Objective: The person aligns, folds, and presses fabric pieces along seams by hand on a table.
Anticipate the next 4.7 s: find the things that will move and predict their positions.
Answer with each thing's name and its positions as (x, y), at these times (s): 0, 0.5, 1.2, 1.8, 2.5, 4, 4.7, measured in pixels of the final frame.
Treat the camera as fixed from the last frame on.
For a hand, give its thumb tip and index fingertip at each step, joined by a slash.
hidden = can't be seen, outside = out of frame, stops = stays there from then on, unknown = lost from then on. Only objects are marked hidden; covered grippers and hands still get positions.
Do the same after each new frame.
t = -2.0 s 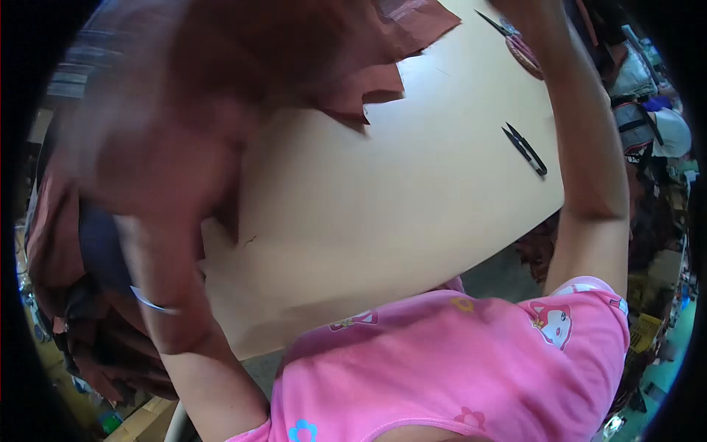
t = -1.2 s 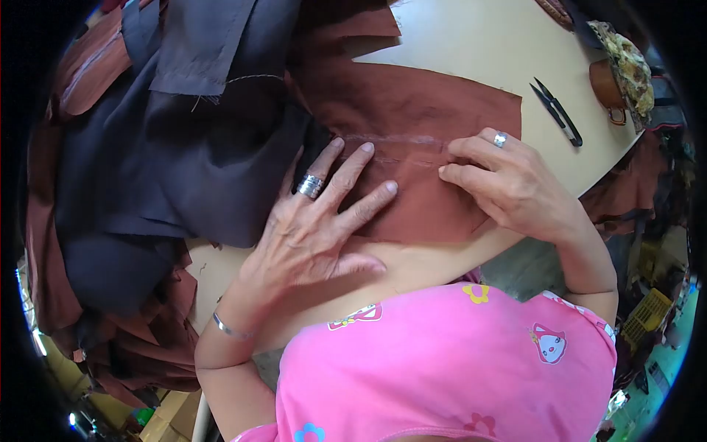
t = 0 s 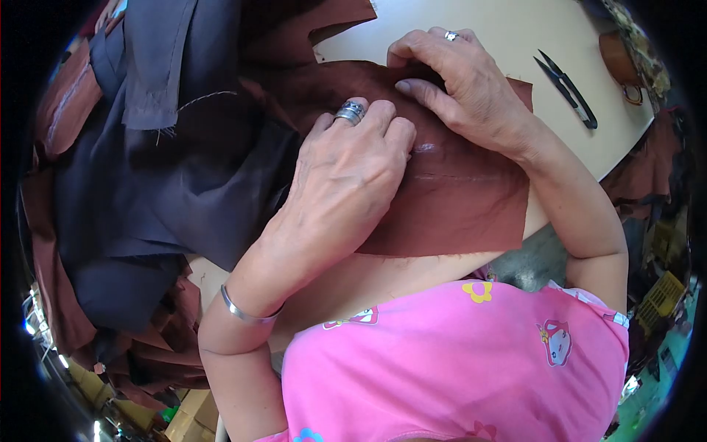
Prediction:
left hand: (391, 150)/(392, 148) (392, 158)/(398, 152) (395, 181)/(412, 168) (373, 167)/(386, 151) (363, 173)/(378, 154) (369, 224)/(390, 181) (375, 224)/(387, 185)

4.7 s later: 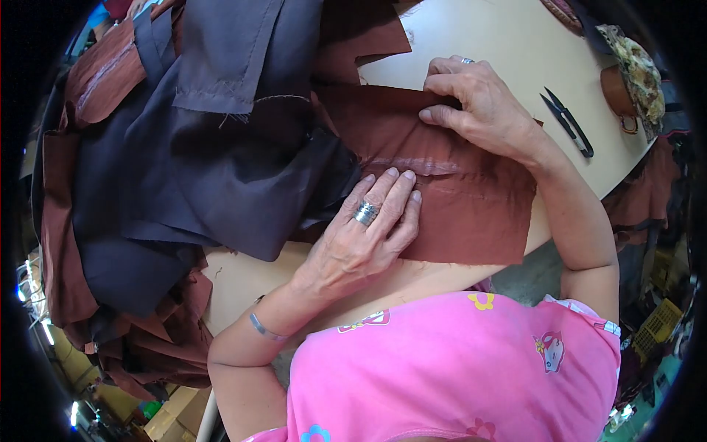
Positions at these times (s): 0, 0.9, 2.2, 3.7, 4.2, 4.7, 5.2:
navy and rust-brown garment piece: (294, 146) (297, 145) (299, 132) (288, 137) stops
left hand: (396, 232)/(410, 198) (399, 231)/(420, 201) (413, 234)/(426, 203) (382, 226)/(415, 193) (397, 240)/(426, 209) (401, 231)/(423, 206) (403, 229)/(420, 200)
right hand: (425, 113)/(426, 92) (426, 111)/(425, 93) (435, 111)/(444, 97) (433, 122)/(436, 104) stops

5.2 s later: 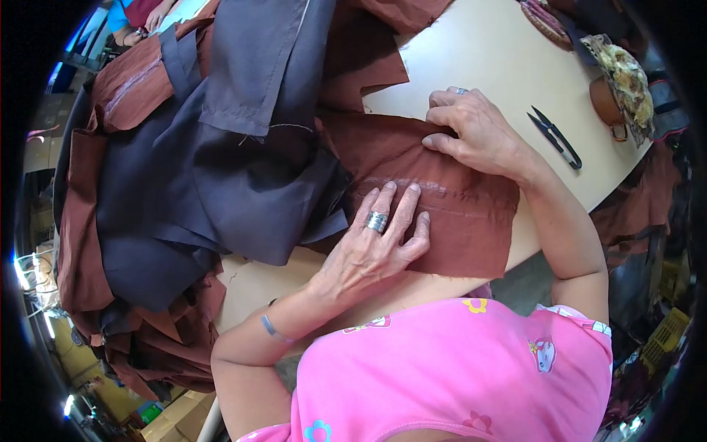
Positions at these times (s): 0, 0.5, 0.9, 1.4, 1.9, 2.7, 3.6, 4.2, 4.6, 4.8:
navy and rust-brown garment piece: (303, 157) (306, 148) (292, 136) (285, 135) (273, 136) (279, 153) (274, 138) stops
left hand: (402, 239)/(416, 214) (420, 249)/(431, 228) (436, 248)/(445, 226) (358, 225)/(377, 188) (328, 215)/(343, 181) (317, 204)/(343, 179) (326, 215)/(360, 178) (326, 218)/(345, 181) stops

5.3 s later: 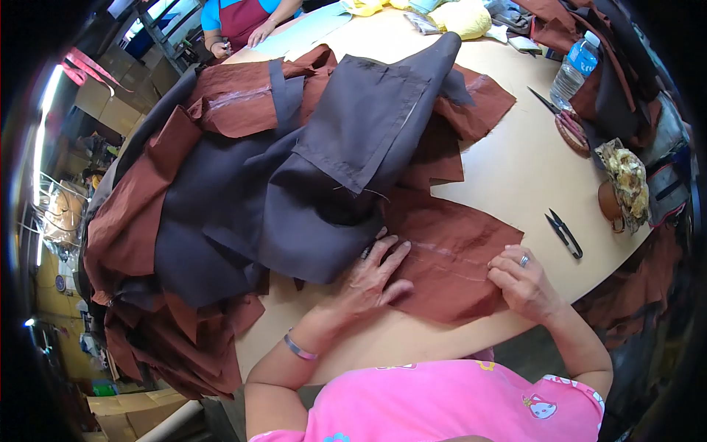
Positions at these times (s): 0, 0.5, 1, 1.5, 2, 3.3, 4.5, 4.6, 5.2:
navy and rust-brown garment piece: (362, 197) (364, 206) (366, 209) (365, 218) (368, 240) (395, 176) (415, 140) (415, 144) (409, 175)
left hand: (401, 280)/(408, 245) (380, 284)/(390, 280) (380, 250)/(382, 270) (395, 289)/(396, 281) (409, 356)/(409, 349) (259, 180)/(248, 164) (432, 187)/(450, 170) (425, 197)/(443, 182) (425, 167)/(430, 156)
right hand: (503, 282)/(494, 274) (467, 170)/(453, 166) (433, 165)/(426, 166) (441, 191)/(426, 178) (413, 135)/(406, 107) (568, 88)/(560, 72) (500, 183)/(507, 166) (502, 188)/(504, 172) (503, 225)/(493, 199)

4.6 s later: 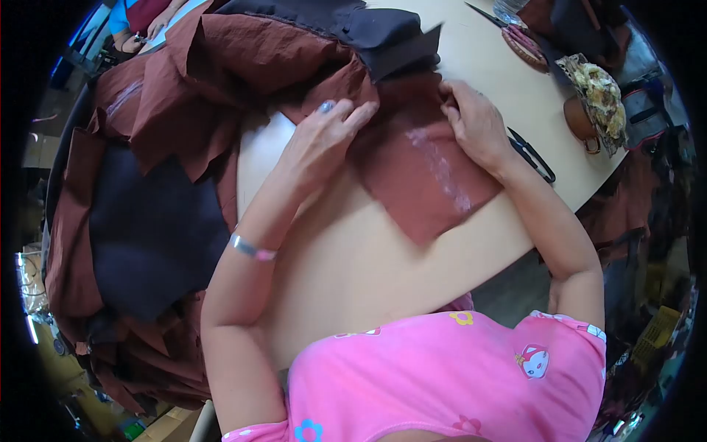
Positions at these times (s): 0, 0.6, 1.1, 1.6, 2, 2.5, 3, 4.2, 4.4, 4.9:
navy and rust-brown garment piece: (326, 77) (326, 114) (324, 126) (326, 122) (326, 124) (326, 124) (326, 123) (332, 128) stops
left hand: (349, 135)/(368, 114) (346, 101)/(351, 88) (302, 116)/(295, 112) (351, 156)/(351, 128) (357, 152)/(362, 142) (360, 148)/(366, 140) (360, 147)/(363, 140) (363, 157)/(374, 149) stops
right hand: (445, 110)/(445, 90) (453, 152)/(435, 123) (428, 121)/(415, 89) (431, 124)/(414, 100) (432, 125)/(414, 105) (433, 125)/(414, 106) (433, 126)/(412, 107) (432, 124)/(412, 107) (431, 123)/(412, 108) (433, 123)/(417, 111)

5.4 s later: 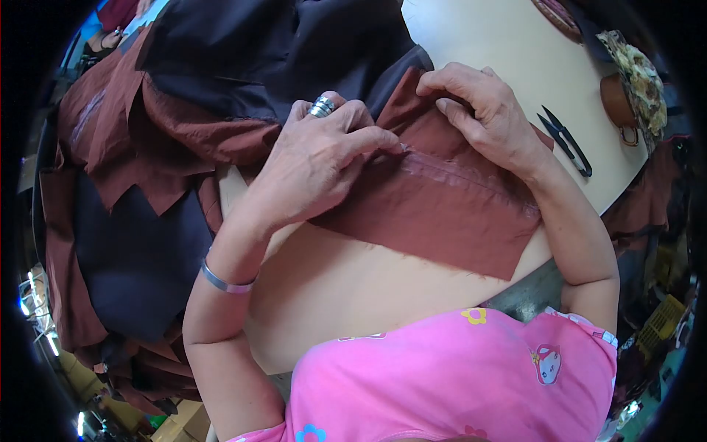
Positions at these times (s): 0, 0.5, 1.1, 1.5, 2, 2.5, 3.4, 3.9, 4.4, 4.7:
navy and rust-brown garment piece: (316, 110) (315, 110) (320, 112) (319, 112) (322, 112) (324, 112) (324, 118) stops
left hand: (361, 151)/(381, 151) (360, 155)/(391, 154) (388, 157)/(399, 156) (396, 172)/(402, 165) (389, 175)/(409, 168) (402, 177)/(408, 167) (422, 189)/(433, 187) (431, 203)/(437, 192) (446, 205)/(458, 205) (446, 207)/(462, 209)
right hand: (444, 101)/(424, 89) (438, 103)/(417, 92) (436, 102)/(415, 86) (431, 108)/(413, 98) (429, 111)/(410, 103) (438, 107)/(421, 77) (426, 120)/(404, 101) (419, 115)/(402, 97) (423, 118)/(402, 95) (428, 115)/(406, 95)

